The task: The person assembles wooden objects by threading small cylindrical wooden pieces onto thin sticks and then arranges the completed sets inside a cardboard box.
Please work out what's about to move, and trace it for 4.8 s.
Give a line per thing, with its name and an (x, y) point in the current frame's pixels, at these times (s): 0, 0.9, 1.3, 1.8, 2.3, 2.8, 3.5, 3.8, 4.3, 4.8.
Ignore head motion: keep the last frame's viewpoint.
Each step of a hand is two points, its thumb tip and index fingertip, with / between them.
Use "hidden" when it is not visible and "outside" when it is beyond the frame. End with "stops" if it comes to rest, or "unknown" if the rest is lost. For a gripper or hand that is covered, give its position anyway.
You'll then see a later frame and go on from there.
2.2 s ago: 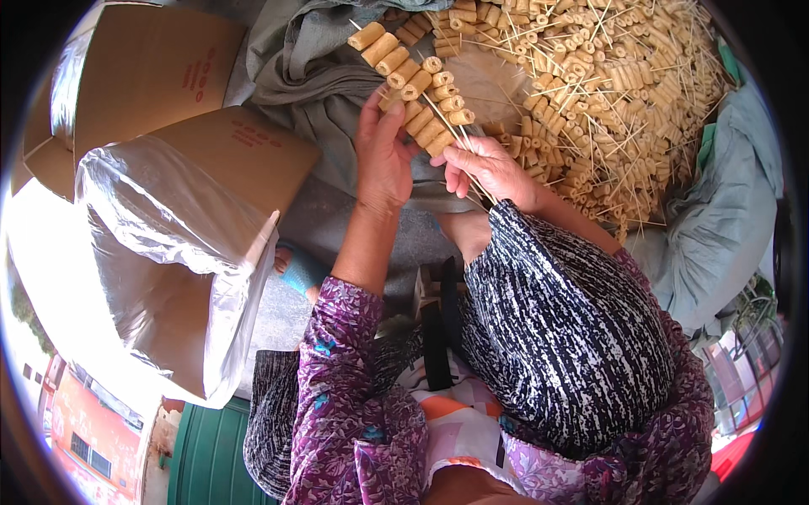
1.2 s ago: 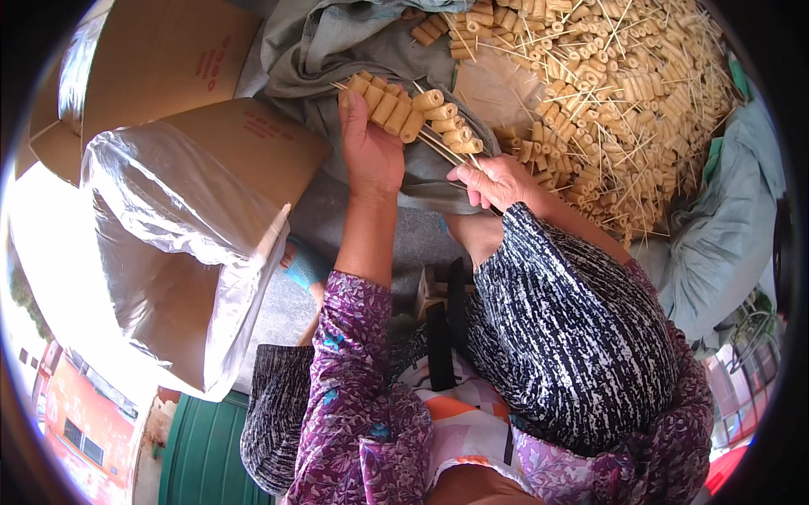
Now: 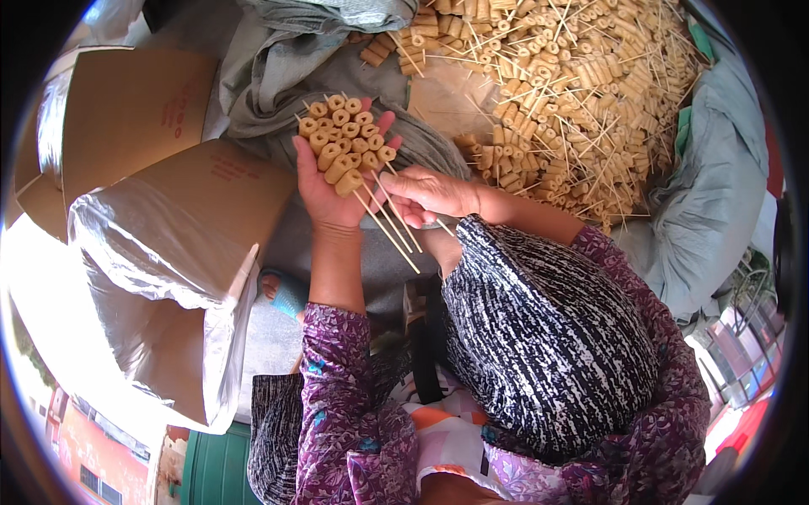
bunch of sticks threaded with tan cylinders: (344, 141) (326, 162) (324, 162) (333, 164) (331, 165) (336, 151) (349, 152) (354, 147) (338, 151) (327, 156)
stick threaded with tan cylinders: hidden (520, 59) (520, 59) (507, 63) (473, 74) (376, 117) (387, 124) hidden hidden hidden
left hand: (289, 137)/(343, 100) (284, 159)/(320, 127) (281, 158)/(317, 128) (291, 158)/(327, 131) (290, 159)/(324, 131) (283, 152)/(325, 115) (309, 152)/(331, 118) (324, 150)/(338, 117) (298, 160)/(328, 124) (277, 160)/(318, 122)
right hand: (383, 173)/(377, 214) (551, 61)/(533, 46) (547, 39)/(544, 22) (521, 65)/(505, 46) (484, 82)/(478, 60) (377, 121)/(375, 106) (387, 136)/(389, 111) (382, 122)/(379, 98) (376, 139)/(371, 109) (368, 147)/(366, 110)

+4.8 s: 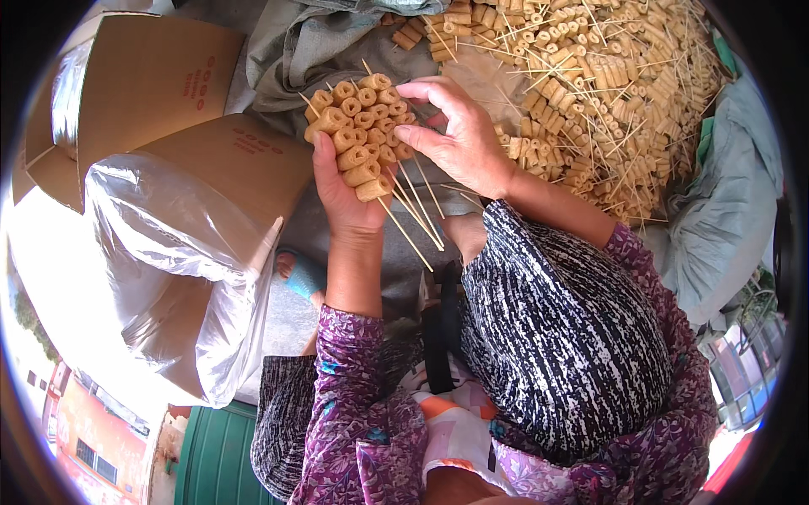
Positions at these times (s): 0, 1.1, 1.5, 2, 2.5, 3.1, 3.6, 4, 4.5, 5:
bunch of sticks threaded with tan cylinders: (359, 133) (188, 346) (212, 281) (209, 257) (210, 249) (197, 277) (211, 330) (212, 297) (218, 278) (220, 272)
left hand: (308, 133)/(350, 99) (209, 362)/(166, 297) (229, 285)/(224, 253) (224, 262)/(210, 226) (207, 232)/(184, 208) (223, 297)/(186, 265) (232, 344)/(204, 328) (224, 304)/(188, 283) (236, 292)/(197, 268) (237, 286)/(200, 260)
right hand: (402, 127)/(402, 89) (190, 318)/(122, 321) (222, 269)/(223, 254) (204, 278)/(169, 284) (242, 284)/(194, 282) (173, 396)/(153, 403) (207, 200)/(203, 186) (217, 156)/(204, 147) (227, 172)/(225, 162) (234, 173)/(238, 164)

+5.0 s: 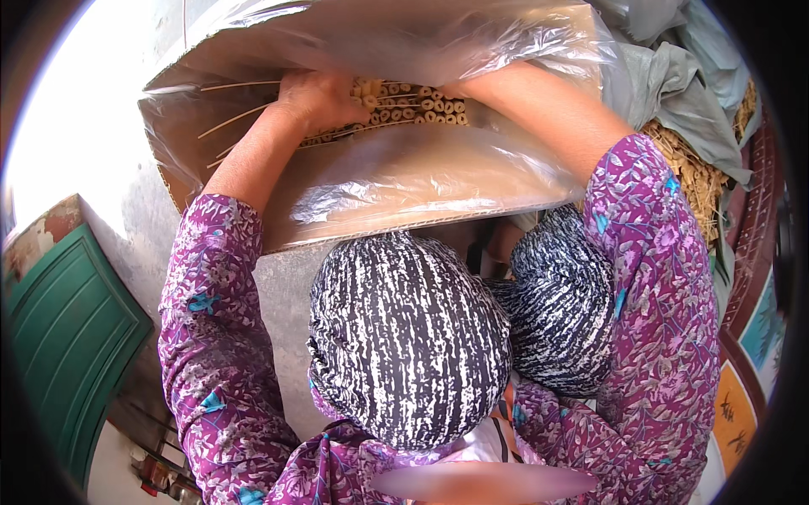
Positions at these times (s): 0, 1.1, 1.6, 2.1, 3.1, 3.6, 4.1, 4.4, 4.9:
bunch of sticks threaded with tan cylinders: (356, 96) (378, 51) (378, 60) (392, 56) (384, 57) (386, 58) hidden hidden hidden
stick threaded with tan cylinders: hidden hidden hidden hidden hidden hidden (401, 121) (389, 102) (389, 102)
left hand: (360, 113)/(349, 77) (387, 59)/(414, 31) (399, 60)/(424, 35) (400, 58)/(426, 33) (380, 58)/(410, 28) (381, 47)/(405, 27) (375, 133)/(390, 108) (347, 75)/(357, 46) (347, 84)/(355, 71)
right hand: (444, 68)/(440, 69) (503, 65)/(512, 67) (496, 61)/(513, 67) (501, 54)/(520, 63) (499, 55)/(513, 56) (488, 56)/(479, 27) (497, 49)/(502, 38) (493, 40)/(484, 19) (491, 37)/(488, 24)

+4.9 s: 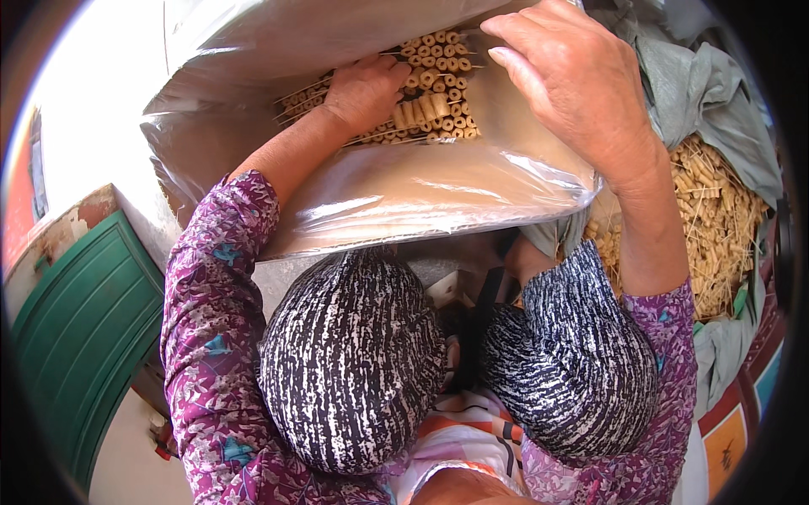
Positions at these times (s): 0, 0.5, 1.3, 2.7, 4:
left hand: (393, 85)/(401, 73) (353, 76)/(365, 61) (401, 52)/(407, 31) (414, 79)/(428, 65) (424, 76)/(435, 59)
right hand: (522, 49)/(517, 36) (535, 39)/(518, 10) (489, 69)/(465, 60) (492, 80)/(481, 73) (498, 73)/(491, 68)

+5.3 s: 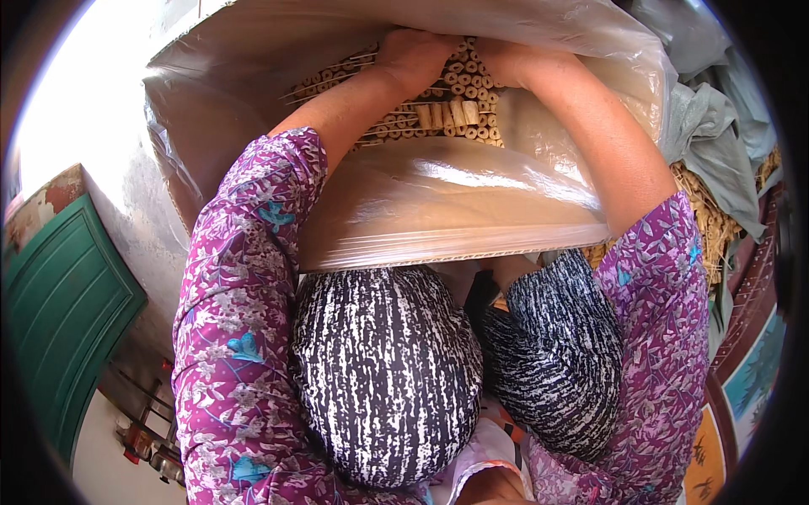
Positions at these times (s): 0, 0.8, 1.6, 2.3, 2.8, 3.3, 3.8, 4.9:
left hand: (443, 46)/(460, 33) (473, 74)/(477, 53) (485, 67)/(485, 32) (482, 75)/(472, 41) (476, 79)/(474, 42) (471, 78)/(477, 42) (476, 61)/(474, 42) (454, 127)/(459, 95)
right hand: (492, 40)/(482, 31) (480, 11)/(468, 1) (522, 25)/(528, 33) (512, 43)/(519, 51) (507, 42)/(510, 44) (504, 41)/(504, 39) (530, 48)/(522, 28) (602, 45)/(610, 18)

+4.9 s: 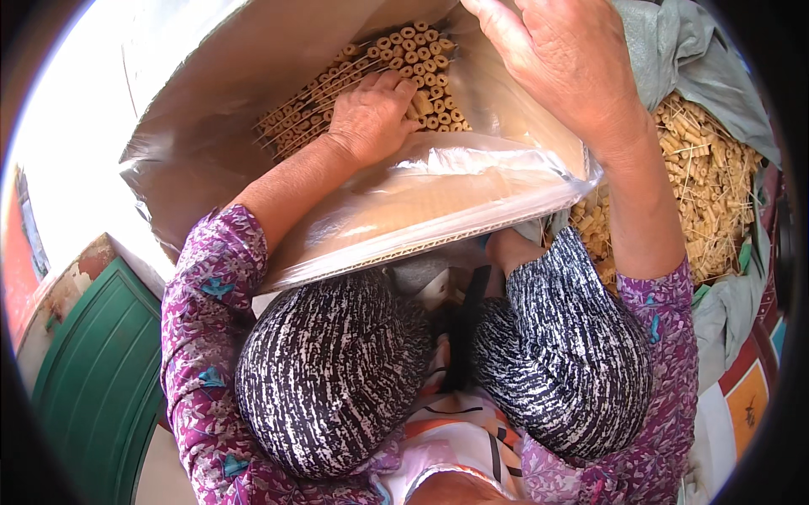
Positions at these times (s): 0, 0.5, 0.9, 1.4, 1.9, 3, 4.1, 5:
stick threaded with tan cylinders: (407, 106) (370, 121) (313, 4) outside (431, 25) (423, 23) (420, 15) outside
left hand: (413, 126)/(410, 91) (365, 133)/(381, 97) outside (350, 41)/outside (431, 228)/(450, 162) (395, 135)/(408, 103) (394, 113)/(395, 73) outside
right hand: outside outside (419, 42)/outside (456, 31)/outside (440, 56)/outside (434, 49)/outside (427, 41)/outside outside

